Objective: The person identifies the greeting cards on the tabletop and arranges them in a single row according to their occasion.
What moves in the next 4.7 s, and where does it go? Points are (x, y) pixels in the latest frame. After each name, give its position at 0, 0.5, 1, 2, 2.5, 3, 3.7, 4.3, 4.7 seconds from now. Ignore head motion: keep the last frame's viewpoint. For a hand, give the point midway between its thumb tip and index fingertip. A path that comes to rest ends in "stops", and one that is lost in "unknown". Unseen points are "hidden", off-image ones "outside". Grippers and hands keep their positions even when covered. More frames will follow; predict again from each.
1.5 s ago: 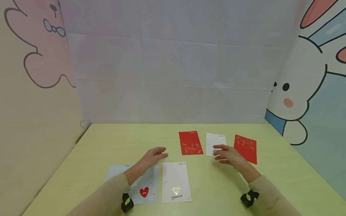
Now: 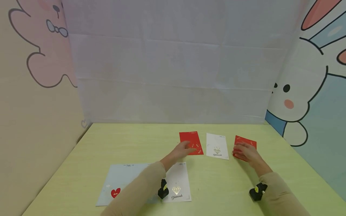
white diamond greeting card: (217, 146) (217, 146) (217, 146) (218, 146) (218, 145) (217, 146) (212, 150) (207, 154) (205, 157)
left hand: (193, 146) (204, 151) (208, 153) (210, 156) (210, 154) (205, 151) (199, 148) (194, 151) (192, 152)
right hand: (235, 145) (232, 146) (231, 148) (230, 148) (228, 147) (228, 148) (224, 152) (218, 154) (216, 154)

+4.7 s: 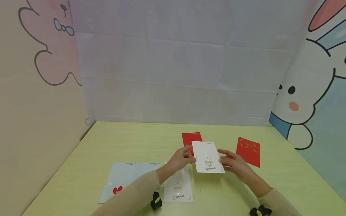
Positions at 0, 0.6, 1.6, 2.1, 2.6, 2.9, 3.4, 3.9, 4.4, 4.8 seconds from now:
white diamond greeting card: (207, 157) (206, 162) (207, 176) (206, 179) (205, 180) stops
left hand: (194, 152) (193, 159) (193, 177) stops
right hand: (218, 154) (216, 159) (216, 170) (214, 174) (214, 175) (213, 176) (213, 177) (214, 176) (215, 171) (220, 158)

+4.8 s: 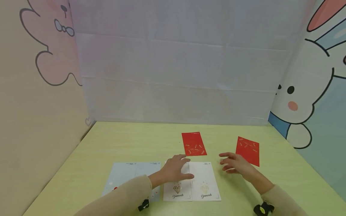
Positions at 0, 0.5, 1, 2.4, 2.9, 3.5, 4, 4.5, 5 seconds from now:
red card with gold pattern: (194, 144) (194, 144) (194, 144) (193, 143) (193, 143) (194, 143) (198, 141) (203, 143) (209, 147)
left hand: (191, 168) (182, 151) (178, 144) (183, 142) (185, 143) (185, 143) (188, 142) (193, 143) (199, 148)
right hand: (219, 158) (222, 144) (221, 143) (206, 140) (206, 140) (206, 140) (207, 141) (211, 142) (218, 146)

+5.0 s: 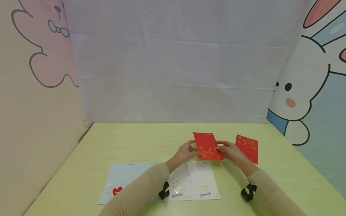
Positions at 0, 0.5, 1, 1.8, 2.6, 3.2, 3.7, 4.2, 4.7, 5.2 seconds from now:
red card with gold pattern: (208, 146) (221, 154) (230, 161) (237, 175) (236, 179) stops
left hand: (198, 147) (208, 155) (217, 162) (223, 176) (222, 181) (222, 181) (223, 180) (226, 165) (229, 144) (233, 144)
right hand: (217, 144) (230, 150) (239, 155) (244, 166) (245, 174) (245, 175) (245, 175) (257, 161) (267, 151) (267, 150)

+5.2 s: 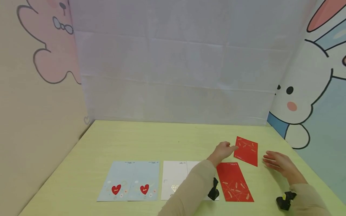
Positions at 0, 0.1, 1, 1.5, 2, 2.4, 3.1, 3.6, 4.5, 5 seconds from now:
red card with gold pattern: (246, 151) (246, 151) (246, 151) (247, 151) (246, 150) (244, 151) (247, 154) (250, 155) (262, 164) (261, 174)
left hand: (233, 146) (234, 147) (239, 154) (242, 154) (238, 154) (235, 152) (241, 151) (242, 154) (252, 167) (249, 178)
right hand: (267, 152) (267, 152) (265, 154) (264, 154) (262, 154) (261, 154) stops

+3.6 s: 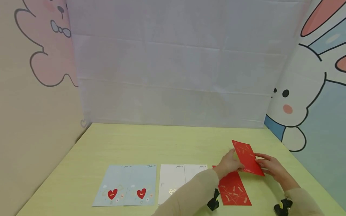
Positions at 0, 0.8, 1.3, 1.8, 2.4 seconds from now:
red card with gold pattern: (248, 158) (259, 167) (259, 177) (259, 182) hidden
left hand: (240, 157) (249, 169) (246, 181) (246, 187) unknown

